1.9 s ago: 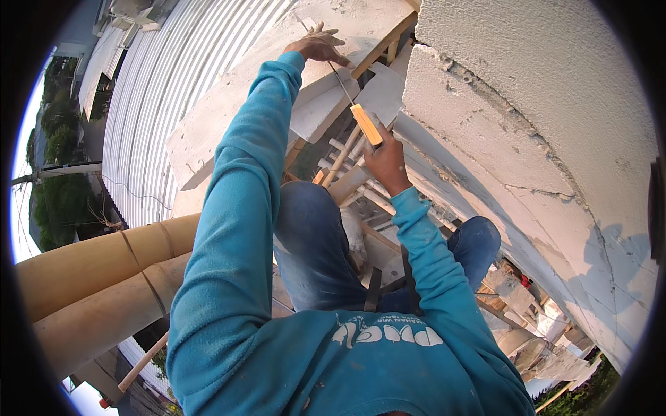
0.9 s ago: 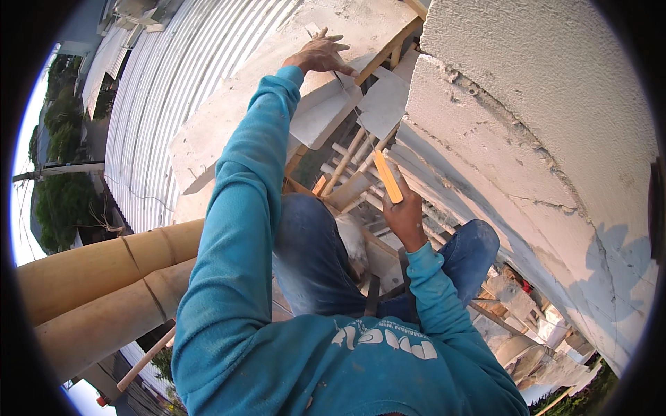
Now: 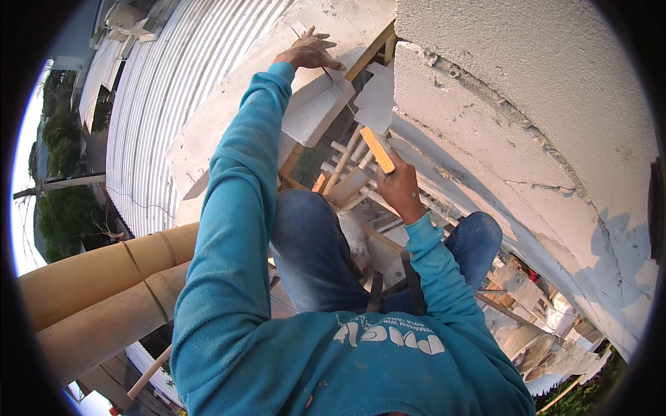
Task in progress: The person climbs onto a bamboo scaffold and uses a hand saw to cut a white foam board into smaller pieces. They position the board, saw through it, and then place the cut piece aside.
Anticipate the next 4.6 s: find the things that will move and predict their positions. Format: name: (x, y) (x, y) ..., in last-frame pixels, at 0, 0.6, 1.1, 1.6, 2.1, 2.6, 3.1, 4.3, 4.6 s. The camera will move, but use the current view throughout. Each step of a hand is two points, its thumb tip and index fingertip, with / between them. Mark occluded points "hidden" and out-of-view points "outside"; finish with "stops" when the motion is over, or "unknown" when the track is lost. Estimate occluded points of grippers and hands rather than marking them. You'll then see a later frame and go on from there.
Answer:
hand saw with yellow handle: (363, 128) (363, 119) (378, 151) (379, 148) (362, 148) (367, 154) (384, 159) (267, 25) (268, 32)
large white foam block: (231, 118) (231, 118) (231, 118) (244, 104) (237, 114) (229, 116) (196, 149) (166, 200) (185, 184)
small white foam strip: hidden (337, 51) (321, 25) (328, 26) stops
left hand: (342, 72)/(333, 44) (358, 67)/(351, 52) (344, 33)/(340, 16) (265, 70)/(230, 65) (263, 73)/(231, 73) (264, 74)/(232, 73) (266, 95)/(217, 89) (218, 126)/(198, 129) (189, 153)/(177, 200)
right hand: (374, 168)/(380, 134) (376, 159)/(382, 129) (389, 198)/(398, 168) (392, 192)/(398, 165) (377, 194)/(382, 173) (381, 202)/(387, 187) (406, 227)/(420, 214) (288, 75)/(300, 51) (278, 74)/(287, 46)

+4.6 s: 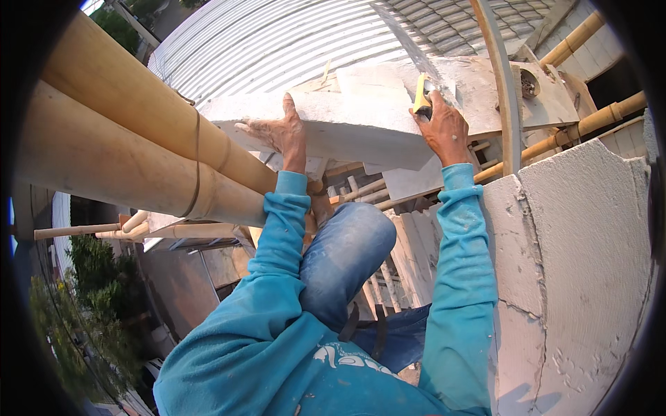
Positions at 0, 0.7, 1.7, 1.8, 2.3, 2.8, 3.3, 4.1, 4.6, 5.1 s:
hand saw with yellow handle: (431, 79) (428, 83) (454, 109) (452, 108) (459, 114) (440, 220) (438, 246) (423, 231) (412, 238) (409, 237)
large white foam block: (321, 125) (320, 121) (366, 99) (376, 96) (390, 102) (408, 101) (429, 108) (379, 104) (388, 108) (387, 108)
left hand: (290, 95)/(241, 118) (299, 83)/(257, 95) (357, 47)/(316, 31) (365, 47)/(330, 29) (392, 65)/(340, 46) (392, 51)/(355, 38) (428, 64)/(413, 50) (351, 64)/(343, 49) (381, 59)/(333, 50) (385, 63)/(333, 54)
right hand: (410, 112)/(430, 99) (393, 144)/(424, 113) (393, 151)/(432, 137) (391, 149)/(430, 137) (431, 144)/(445, 150) (422, 272)/(426, 271) (416, 293)/(420, 293) (404, 289)/(415, 291) (402, 291)/(422, 273) (393, 293)/(413, 273)

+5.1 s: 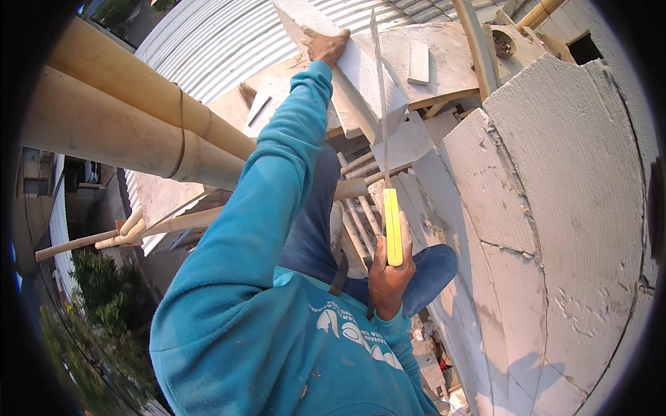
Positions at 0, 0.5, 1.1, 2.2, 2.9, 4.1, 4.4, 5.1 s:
hand saw with yellow handle: (388, 185) (396, 180) (398, 167) (404, 184) (397, 173) (401, 181) (407, 202) (398, 168)
right hand: (380, 243)/(397, 221) (397, 239)/(416, 214) (406, 226)/(422, 194) (408, 243)/(421, 219) (400, 232)/(415, 206) (406, 240)/(419, 216) (415, 259)/(428, 234) (406, 231)/(422, 201)

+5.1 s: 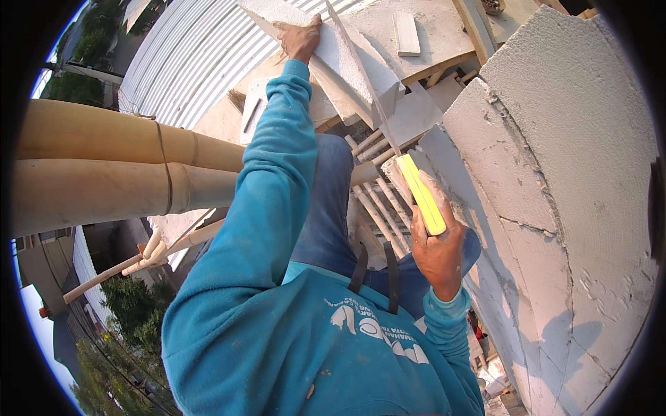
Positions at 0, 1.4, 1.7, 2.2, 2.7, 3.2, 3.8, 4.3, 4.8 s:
hand saw with yellow handle: (400, 155) (396, 158) (410, 211) (411, 214) (412, 207) (402, 170) (391, 144) (394, 164) (397, 181)
left hand: (323, 18)/(271, 26) (320, 19)/(269, 32) (319, 15)/(268, 29) (319, 17)/(268, 27) (318, 22)/(286, 23) (318, 19)/(285, 25) (317, 19)/(279, 26) (318, 21)/(275, 28) (317, 21)/(270, 28)
right hand: (418, 222)/(430, 188) (414, 240)/(424, 208) (417, 262)/(428, 229) (420, 265)/(432, 231) (423, 255)/(431, 225) (410, 229)/(418, 205) (404, 211)/(410, 187) (409, 234)/(415, 204) (405, 246)/(416, 212)

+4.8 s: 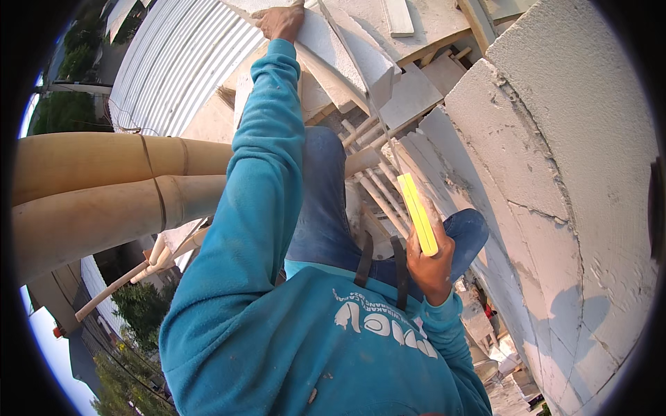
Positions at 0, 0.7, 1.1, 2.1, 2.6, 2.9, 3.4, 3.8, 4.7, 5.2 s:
hand saw with yellow handle: (401, 171) (415, 187) (418, 215) (393, 137) (393, 136) (420, 216) (394, 114) (392, 114) (392, 168) (393, 167)
left hand: (304, 7)/(254, 19) (306, 6)/(265, 16) (302, 5)/(275, 15) (309, 1)/(269, 14) outside/(268, 14) outside/(266, 13) outside/(267, 12) outside/(272, 10) (302, 0)/(258, 13) (307, 4)/(290, 9)
right hand: (413, 238)/(423, 202) (423, 243)/(431, 208) (427, 248)/(435, 219) (410, 205)/(415, 184) (409, 202)/(413, 191) (428, 255)/(434, 229) (408, 164)/(413, 144) (406, 170)/(412, 140) (402, 218)/(411, 188) (401, 223)/(410, 196)

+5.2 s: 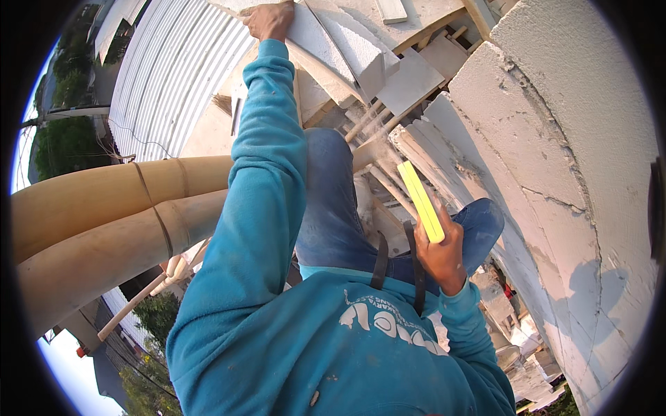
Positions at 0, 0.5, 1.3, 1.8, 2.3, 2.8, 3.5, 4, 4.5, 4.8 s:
hand saw with yellow handle: (401, 161) (388, 126) (411, 191) (415, 191) (398, 151) (385, 110) (372, 89) (373, 91) (387, 112) (414, 174)
large white foam block: (303, 31) (309, 31) (308, 29) (301, 33) (304, 33) (308, 28) (302, 28) (305, 31) (317, 30) (313, 32)
left hand: (291, 1)/(275, 9) outside/(260, 7) outside/(244, 14) (286, 2)/(278, 7) outside/(248, 12) outside/(245, 9) outside/(238, 12) outside/(242, 11) outside/(249, 6) outside/(247, 8)
right hand: (414, 219)/(421, 191) (412, 192)/(414, 178) (423, 243)/(431, 210) (423, 232)/(427, 205) (410, 201)/(415, 181) (409, 181)/(412, 155) (390, 147)/(395, 115) (391, 144)/(398, 109) (412, 172)/(415, 153) (427, 220)/(433, 193)

